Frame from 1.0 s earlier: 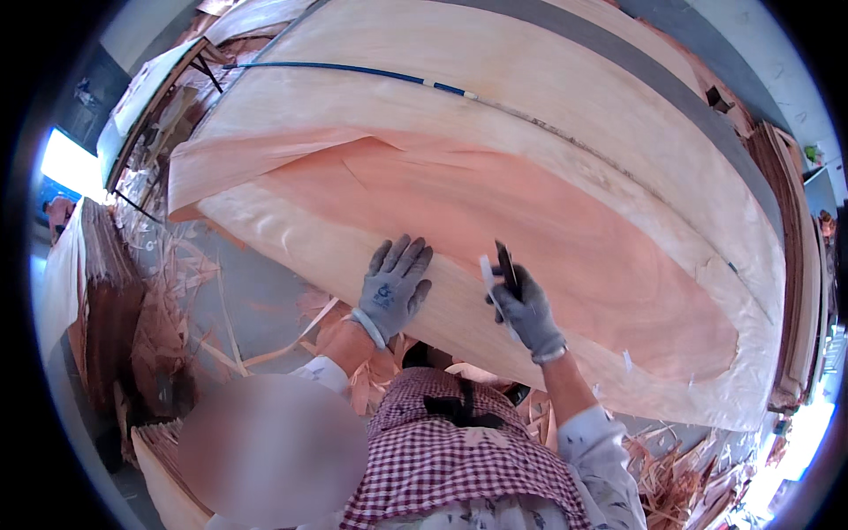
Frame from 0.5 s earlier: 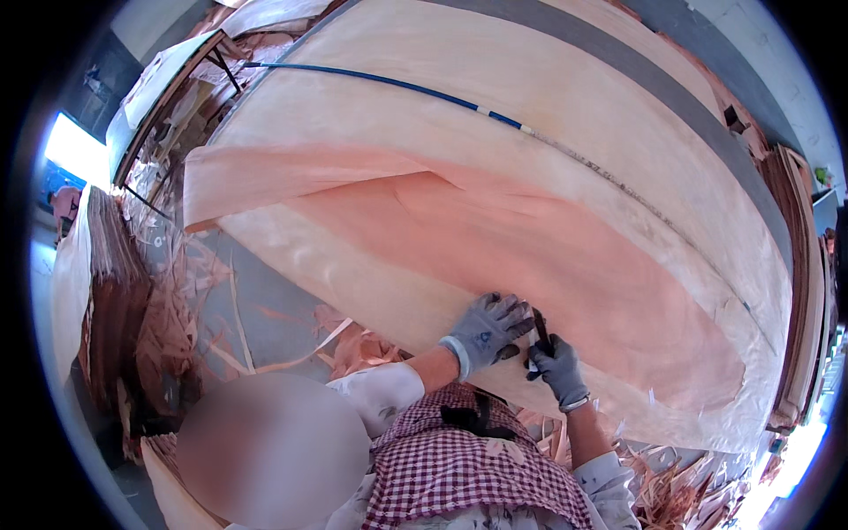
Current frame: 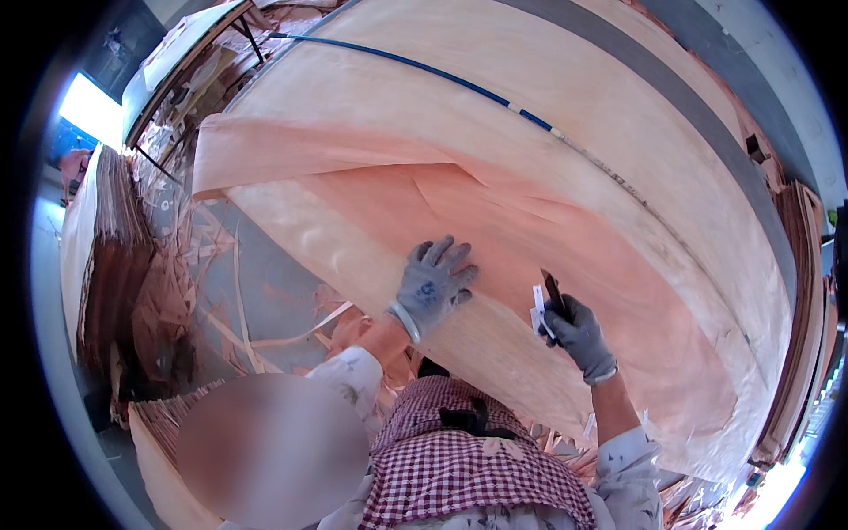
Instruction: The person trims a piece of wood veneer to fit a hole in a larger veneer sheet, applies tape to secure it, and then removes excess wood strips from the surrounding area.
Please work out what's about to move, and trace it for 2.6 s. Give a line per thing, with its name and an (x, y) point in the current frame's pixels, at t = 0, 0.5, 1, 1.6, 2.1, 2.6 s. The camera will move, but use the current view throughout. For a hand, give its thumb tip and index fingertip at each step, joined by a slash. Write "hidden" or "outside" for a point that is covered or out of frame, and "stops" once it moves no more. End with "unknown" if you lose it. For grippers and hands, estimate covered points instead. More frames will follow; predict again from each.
black utility knife: (554, 294) (475, 234) (457, 222) (537, 196) (537, 219) (433, 183)
white tape strip: (539, 301) (461, 249) (492, 234) (527, 217) (528, 221) hidden
pink veneer sheet: (533, 257) (531, 240) (525, 256) stops
left hand: (469, 296)/(478, 272) (443, 283)/(443, 273) (454, 279)/(450, 242) (489, 254)/(494, 220) (492, 237)/(492, 204) (431, 205)/(402, 162)
right hand: (547, 312)/(544, 315) (478, 251)/(472, 244) (461, 248)/(470, 244) (531, 215)/(534, 216) (539, 234)/(547, 232) (452, 191)/(457, 188)

